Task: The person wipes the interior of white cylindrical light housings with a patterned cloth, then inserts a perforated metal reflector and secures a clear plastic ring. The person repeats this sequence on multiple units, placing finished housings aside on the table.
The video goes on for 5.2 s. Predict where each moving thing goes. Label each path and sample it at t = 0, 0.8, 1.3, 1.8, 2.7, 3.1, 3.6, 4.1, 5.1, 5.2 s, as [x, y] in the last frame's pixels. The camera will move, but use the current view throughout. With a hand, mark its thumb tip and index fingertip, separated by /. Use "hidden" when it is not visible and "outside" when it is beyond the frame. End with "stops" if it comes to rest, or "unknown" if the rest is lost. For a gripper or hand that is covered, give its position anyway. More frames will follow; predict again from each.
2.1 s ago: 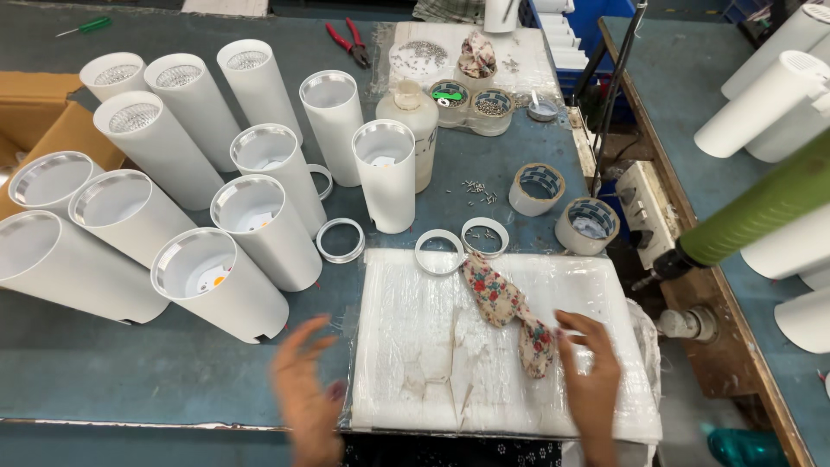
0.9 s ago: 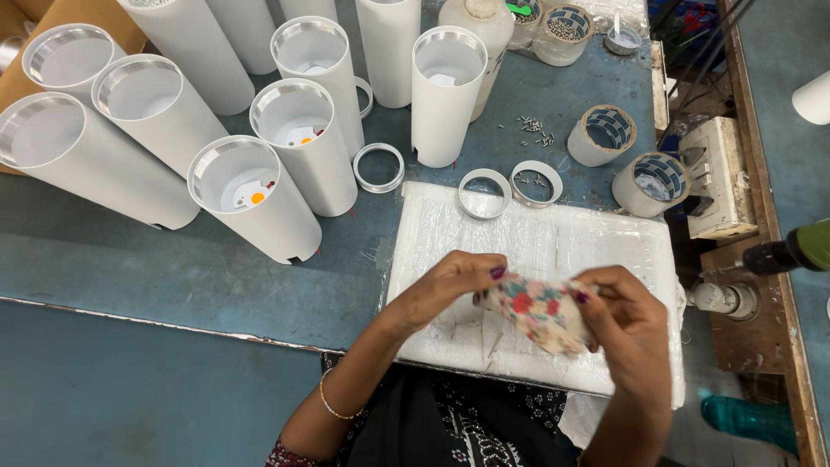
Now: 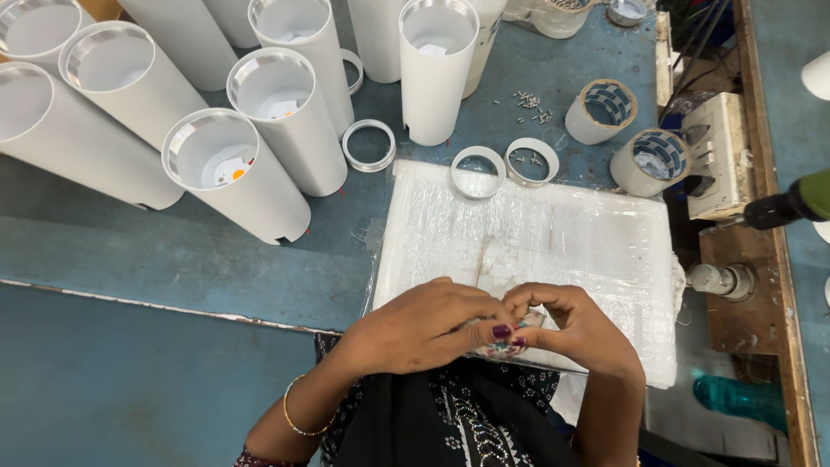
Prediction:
floral patterned cloth: [514, 333] [509, 325] [507, 337] [484, 308] [559, 81] [520, 63] [526, 48] [540, 44] hidden hidden
white cylindrical light housing: [80, 143] [80, 143] [80, 143] [80, 143] [80, 143] [80, 143] [80, 143] [80, 143] [73, 281] [219, 323]
left hand: [501, 328]/[503, 329] [494, 342]/[488, 311] [491, 293]/[504, 288] [473, 258]/[493, 273] [472, 242]/[483, 259] [470, 241]/[481, 260] [483, 256]/[489, 266] [483, 254]/[490, 257] [176, 253]/[45, 269] [277, 283]/[176, 253]
right hand: [514, 341]/[500, 313] [524, 335]/[519, 320] [530, 335]/[522, 333] [502, 281]/[488, 271] [575, 37]/[556, 34] outside outside outside [671, 256]/[654, 258] [679, 255]/[661, 252]

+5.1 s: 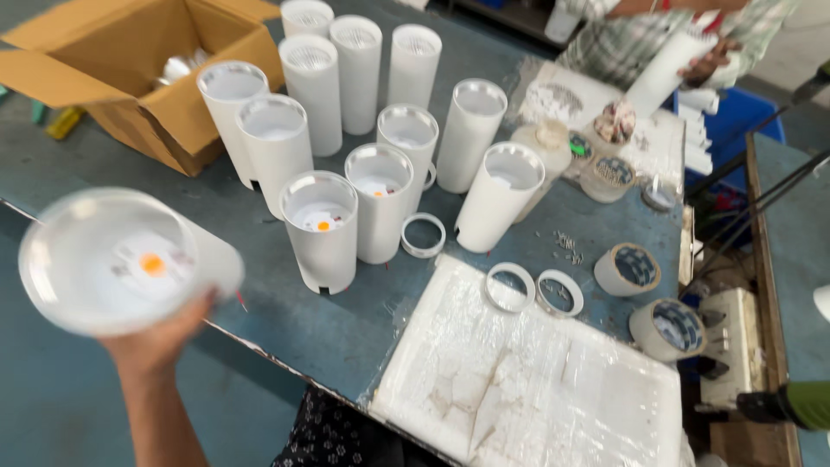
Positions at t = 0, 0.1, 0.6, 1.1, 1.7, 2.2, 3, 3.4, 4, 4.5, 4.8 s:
floral patterned cloth: hidden hidden outside [544, 460] [540, 455] [545, 449] [550, 435] [540, 423] [542, 439] [538, 428] [543, 424]
white cylindrical light housing: [132, 262] [234, 344] [528, 437] [529, 447] [521, 454] [529, 448] [531, 430] [537, 424] [519, 434] [523, 425] [521, 424]
left hand: [216, 268]/[109, 244] [292, 326]/[223, 268] outside/[538, 383] outside/[544, 395] outside/[538, 399] outside/[552, 400] [476, 463]/[554, 392] outside/[528, 370] outside/[554, 386] outside/[547, 371] [478, 464]/[551, 371]
right hand: [678, 431]/[661, 428] [687, 432]/[668, 424] outside/[569, 442] outside/[531, 455] outside outside/[544, 457] outside/[540, 437] outside/[534, 422] outside/[524, 434] outside/[523, 427] outside/[527, 425]

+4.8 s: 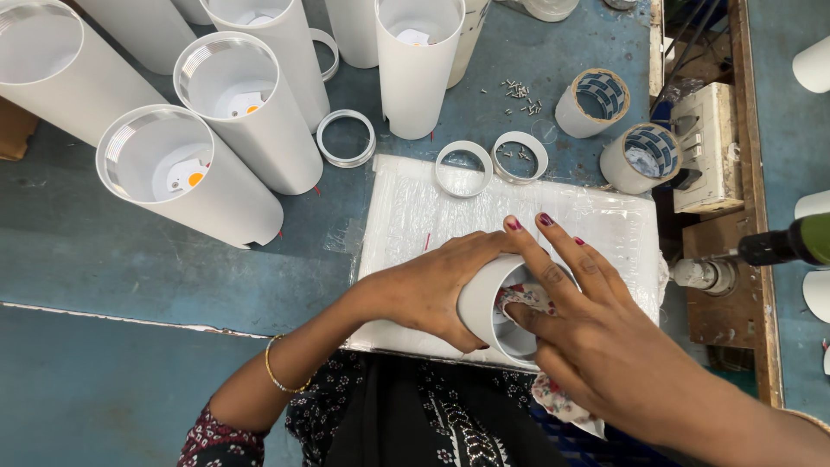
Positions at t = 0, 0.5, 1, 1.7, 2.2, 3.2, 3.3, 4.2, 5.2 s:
floral patterned cloth: [527, 301] [539, 314] [539, 294] [564, 282] [534, 276] [529, 281] [533, 269] [519, 285] hidden
white cylindrical light housing: [506, 307] [525, 319] [518, 302] [529, 303] [518, 290] [508, 281] [506, 266] [508, 300] [505, 313]
left hand: [475, 349]/[527, 243] [470, 346]/[567, 271] [465, 336]/[551, 249] [479, 333]/[571, 249] [471, 329]/[564, 248] [463, 307]/[559, 235] [474, 309]/[557, 238] [482, 347]/[523, 243] [474, 355]/[529, 262]
right hand: [543, 346]/[511, 306] [564, 361]/[557, 332] [552, 340]/[531, 308] [576, 346]/[554, 318] [584, 333]/[562, 315] [585, 308]/[526, 291] [586, 299]/[531, 278] [552, 339]/[520, 325] [525, 341]/[501, 313]

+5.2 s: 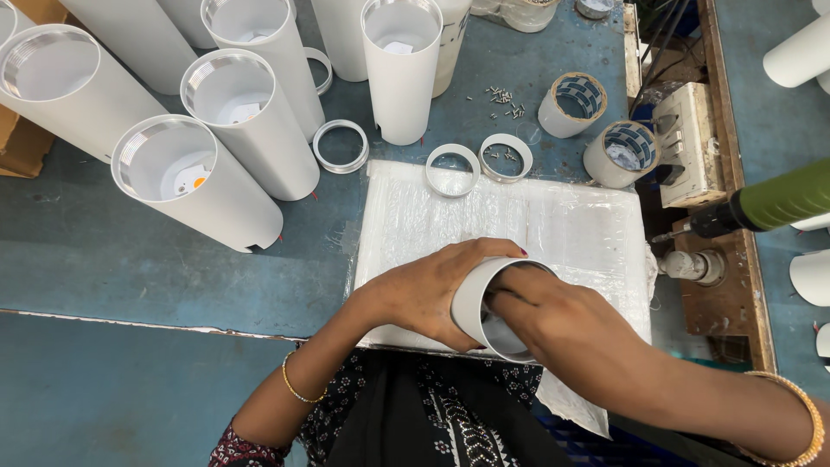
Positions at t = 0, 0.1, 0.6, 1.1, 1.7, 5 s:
floral patterned cloth: hidden hidden hidden [498, 286] hidden [510, 268]
right hand: [520, 333]/[496, 307] [522, 337]/[497, 311] [562, 350]/[518, 330] [541, 338]/[493, 302] [570, 357]/[521, 328] [524, 224]/[504, 221]

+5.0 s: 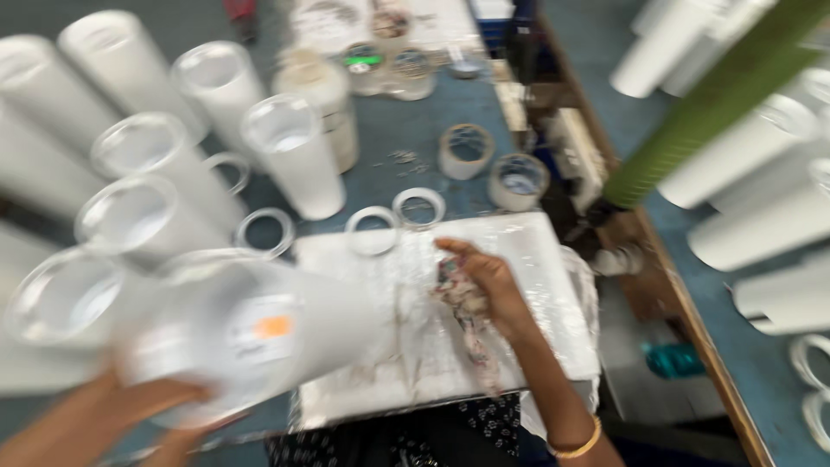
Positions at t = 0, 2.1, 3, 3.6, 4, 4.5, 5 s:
floral patterned cloth: [464, 305] hidden hidden [468, 346] [469, 343] [470, 350] [509, 334]
white cylindrical light housing: hidden [397, 311] [408, 322] [452, 348] [452, 352] [463, 358] [469, 360]

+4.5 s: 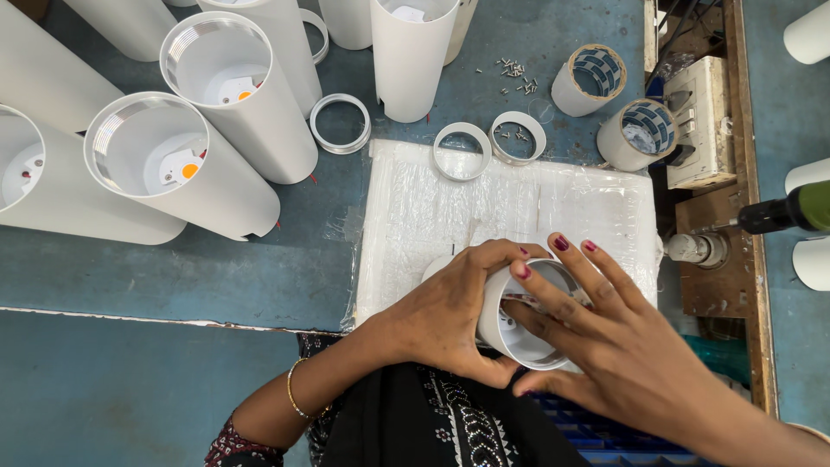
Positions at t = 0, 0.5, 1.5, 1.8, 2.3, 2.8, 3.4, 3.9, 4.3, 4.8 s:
floral patterned cloth: [532, 305] [567, 297] [530, 282] [536, 274] [553, 284] [503, 291] [508, 283] [511, 296] [562, 329] [492, 320]
white cylindrical light housing: [521, 310] [525, 313] [510, 286] [517, 275] [512, 288] [481, 298] [492, 289] [493, 296] [493, 306] [486, 301]
left hand: [510, 374]/[518, 254] [509, 370]/[511, 249] [482, 356]/[499, 223] [508, 328]/[499, 228] [490, 348]/[520, 232] [465, 348]/[482, 234] [498, 348]/[493, 225] [471, 340]/[488, 216] [466, 347]/[490, 228] [467, 344]/[486, 228]
right hand: [523, 395]/[511, 310] [580, 359]/[526, 325] [517, 344]/[501, 284] [510, 345]/[507, 286] [505, 335]/[530, 291] [467, 363]/[477, 301] [468, 345]/[484, 289] [560, 327]/[511, 301] [597, 328]/[575, 294] [484, 380]/[478, 299]

